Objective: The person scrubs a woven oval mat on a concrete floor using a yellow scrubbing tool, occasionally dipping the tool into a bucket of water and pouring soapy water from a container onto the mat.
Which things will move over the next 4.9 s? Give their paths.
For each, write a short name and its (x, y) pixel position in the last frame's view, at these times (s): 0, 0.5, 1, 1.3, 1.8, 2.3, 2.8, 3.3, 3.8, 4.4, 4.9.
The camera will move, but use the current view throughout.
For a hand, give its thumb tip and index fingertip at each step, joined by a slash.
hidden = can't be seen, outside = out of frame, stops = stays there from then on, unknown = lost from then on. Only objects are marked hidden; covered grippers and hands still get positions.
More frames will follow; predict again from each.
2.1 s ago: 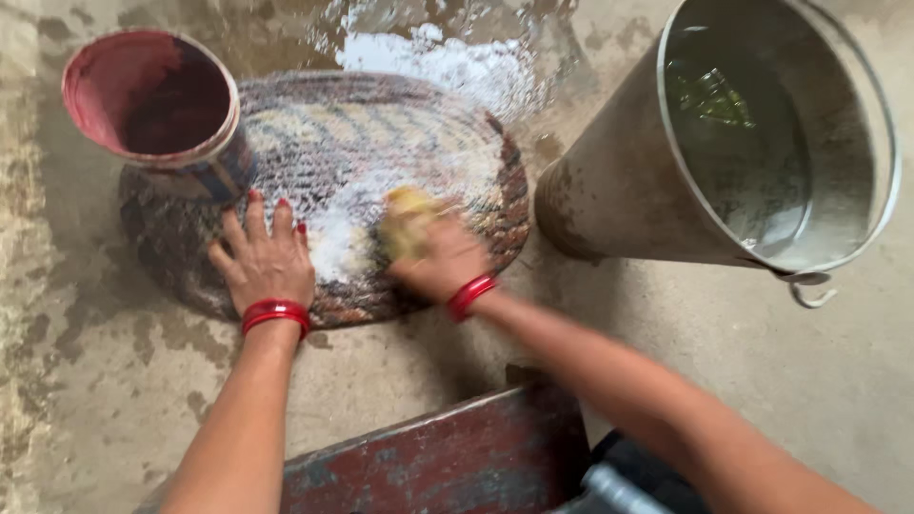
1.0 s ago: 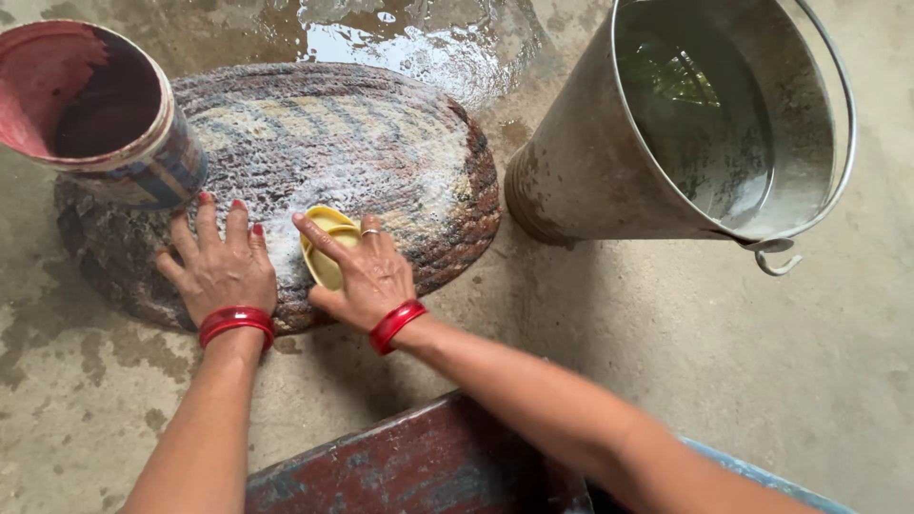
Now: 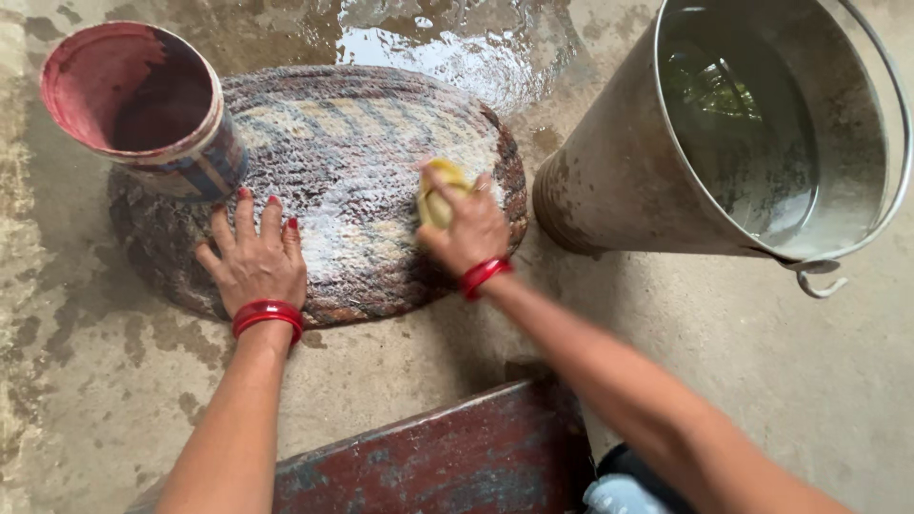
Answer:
yellow scrub brush: (441, 197) (484, 181) (444, 203) (356, 253) (438, 208) (477, 170) (469, 164) (396, 188) (320, 239) (323, 245) (329, 257)
left hand: (291, 227)/(274, 204) (284, 222)/(269, 198) (279, 222)/(263, 198) (277, 223)/(263, 200) (276, 226)/(264, 200) (272, 224)/(260, 197) (273, 226)/(263, 198) (274, 226)/(265, 199) (269, 227)/(260, 200) (235, 216)/(246, 201) (220, 222)/(244, 199)
right hand: (418, 232)/(424, 169) (457, 207)/(465, 164) (429, 225)/(432, 183) (356, 281)/(347, 222) (421, 217)/(433, 201) (448, 197)/(457, 147) (451, 182)/(470, 160) (380, 204)/(390, 177) (312, 254)/(299, 215) (320, 281)/(297, 230) (329, 293)/(313, 231)

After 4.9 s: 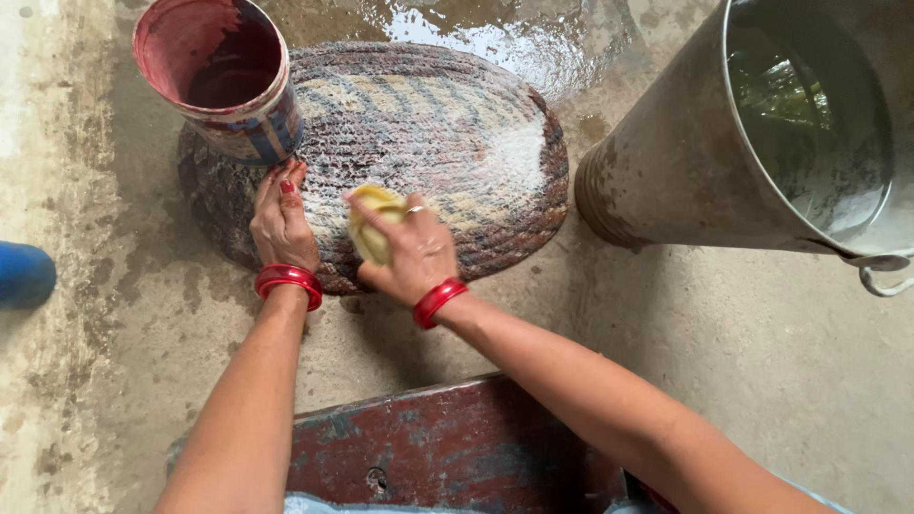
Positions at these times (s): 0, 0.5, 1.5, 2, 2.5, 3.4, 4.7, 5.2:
yellow scrub brush: (377, 223) (374, 236) (400, 272) (413, 267) (442, 255) (505, 184) (527, 211) (502, 182)
metal bucket: (764, 131) (764, 131) (764, 131) (764, 131) (764, 131) (764, 131) (764, 131) (790, 145)
left hand: (281, 180)/(301, 162) (280, 183)/(298, 165) (245, 176)/(300, 165) (205, 162)/(292, 164) (216, 162)/(285, 163) (388, 196)/(315, 161) (552, 128)/(530, 110) (699, 75)/(668, 86)
right hand: (375, 258)/(364, 196) (363, 274)/(358, 217) (416, 322)/(356, 282) (428, 311)/(367, 277) (450, 301)/(394, 268) (501, 224)/(484, 154) (526, 185)/(533, 151) (523, 197)/(535, 164)

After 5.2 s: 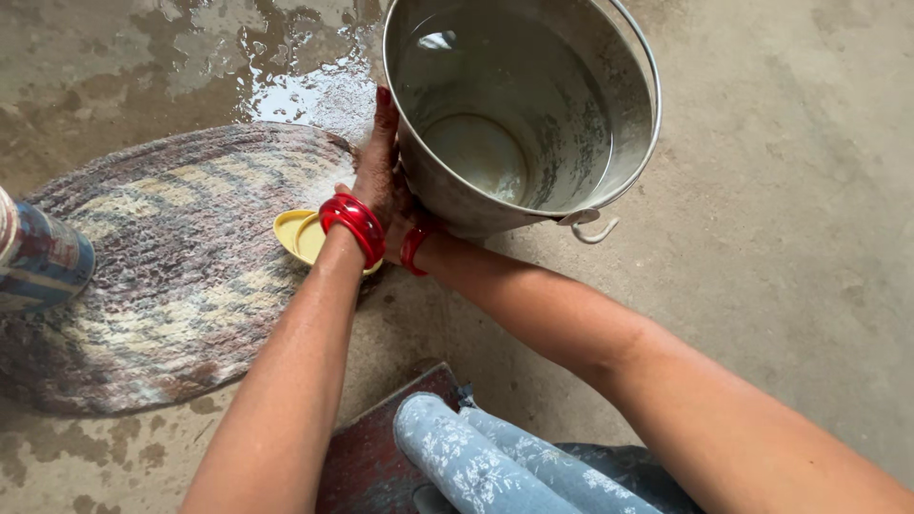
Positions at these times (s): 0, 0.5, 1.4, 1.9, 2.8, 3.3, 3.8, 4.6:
yellow scrub brush: (317, 238) (317, 238) (255, 290) (265, 275) (305, 224) (295, 208) (304, 197) (318, 197)
metal bucket: (517, 117) (530, 104) (509, 99) stops
left hand: (376, 101)/(403, 104) (409, 117)/(410, 112) (207, 264)/(177, 225) stops
right hand: (358, 239)/(358, 205) (378, 201)/(379, 165) (278, 322)/(220, 279) (277, 302)/(226, 263) (319, 243)/(280, 208) (307, 221)/(270, 197) (319, 214)/(274, 182) (323, 234)/(283, 190)

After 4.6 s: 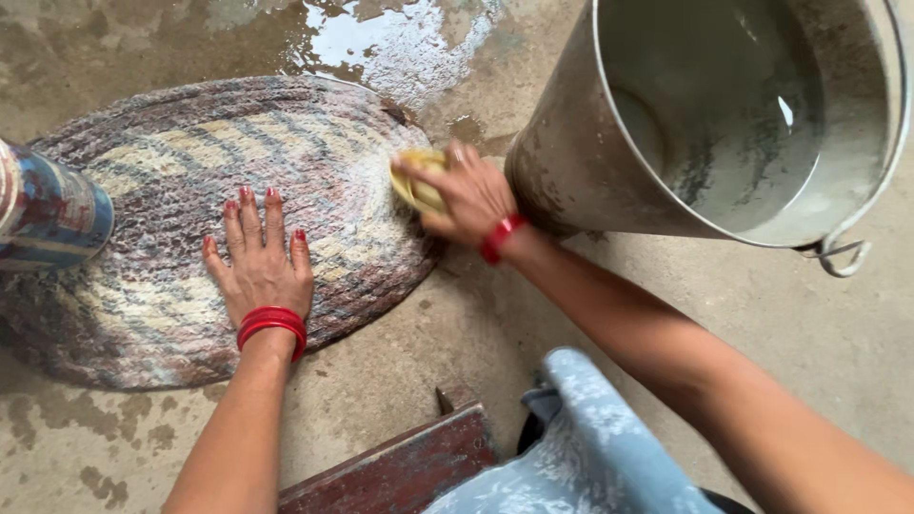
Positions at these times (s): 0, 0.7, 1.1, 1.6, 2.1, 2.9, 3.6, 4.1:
yellow scrub brush: (424, 181) (386, 167) (396, 127) (408, 90) (404, 102) (400, 172) (399, 269) (375, 304)
right hand: (420, 221)/(391, 168) (388, 179)/(369, 150) (399, 159)/(373, 109) (398, 120)/(384, 64) (396, 121)/(382, 82) (397, 196)/(374, 145) (406, 300)/(371, 260) (394, 316)/(347, 294)

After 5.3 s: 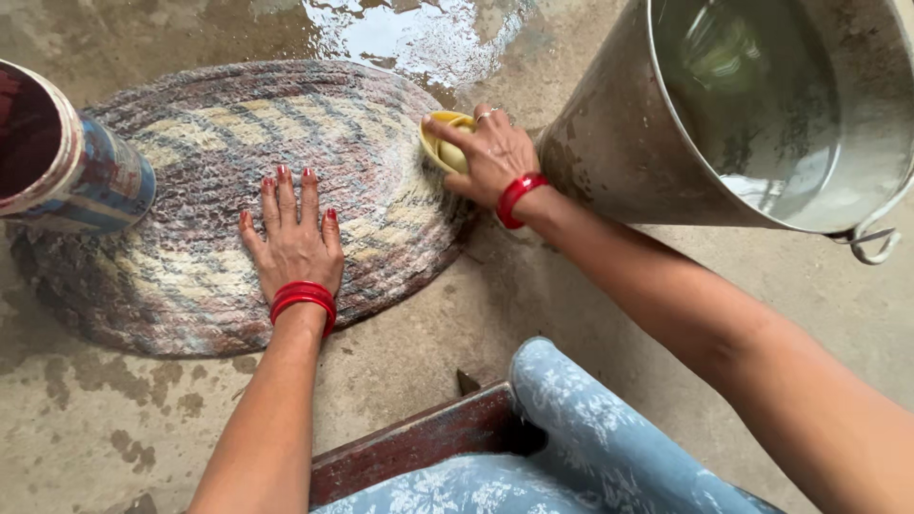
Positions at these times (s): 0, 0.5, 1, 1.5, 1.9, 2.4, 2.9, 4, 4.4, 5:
yellow scrub brush: (451, 143) (456, 125) (457, 146) (463, 167) (425, 219) (429, 242) (430, 242) (454, 175) (407, 252) (457, 181)
right hand: (423, 164)/(422, 145) (425, 147)/(435, 124) (439, 171)/(417, 131) (435, 196)/(417, 160) (436, 233)/(407, 223) (434, 248)/(411, 234) (443, 262)/(416, 233) (448, 192)/(431, 163) (421, 274)/(387, 241) (446, 188)/(451, 179)

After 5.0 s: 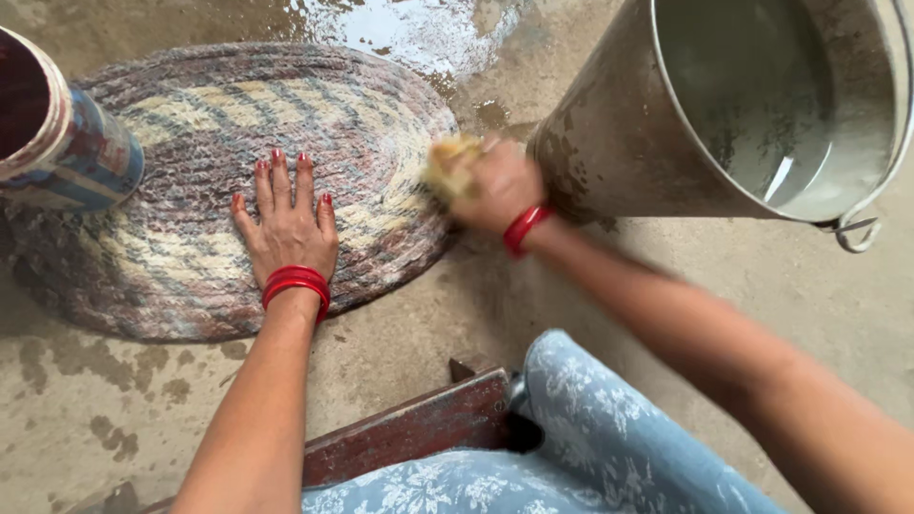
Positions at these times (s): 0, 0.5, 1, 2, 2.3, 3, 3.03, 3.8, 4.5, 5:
yellow scrub brush: (454, 168) (438, 175) (424, 171) (406, 180) (381, 211) (364, 202) (379, 188) (424, 174) (421, 183) (418, 182)
left hand: (323, 199)/(301, 155) (319, 197)/(295, 152) (317, 195)/(294, 149) (315, 193)/(292, 148) (314, 195)/(292, 147) (306, 193)/(287, 149) (308, 197)/(288, 151) (277, 282)/(264, 165) stops
right hand: (443, 174)/(448, 167) (430, 188)/(440, 181) (415, 186)/(422, 164) (415, 194)/(379, 178) (392, 223)/(362, 194) (381, 246)/(334, 192) (385, 227)/(345, 171) (429, 174)/(433, 171) (419, 223)/(398, 157) (417, 224)/(397, 157)

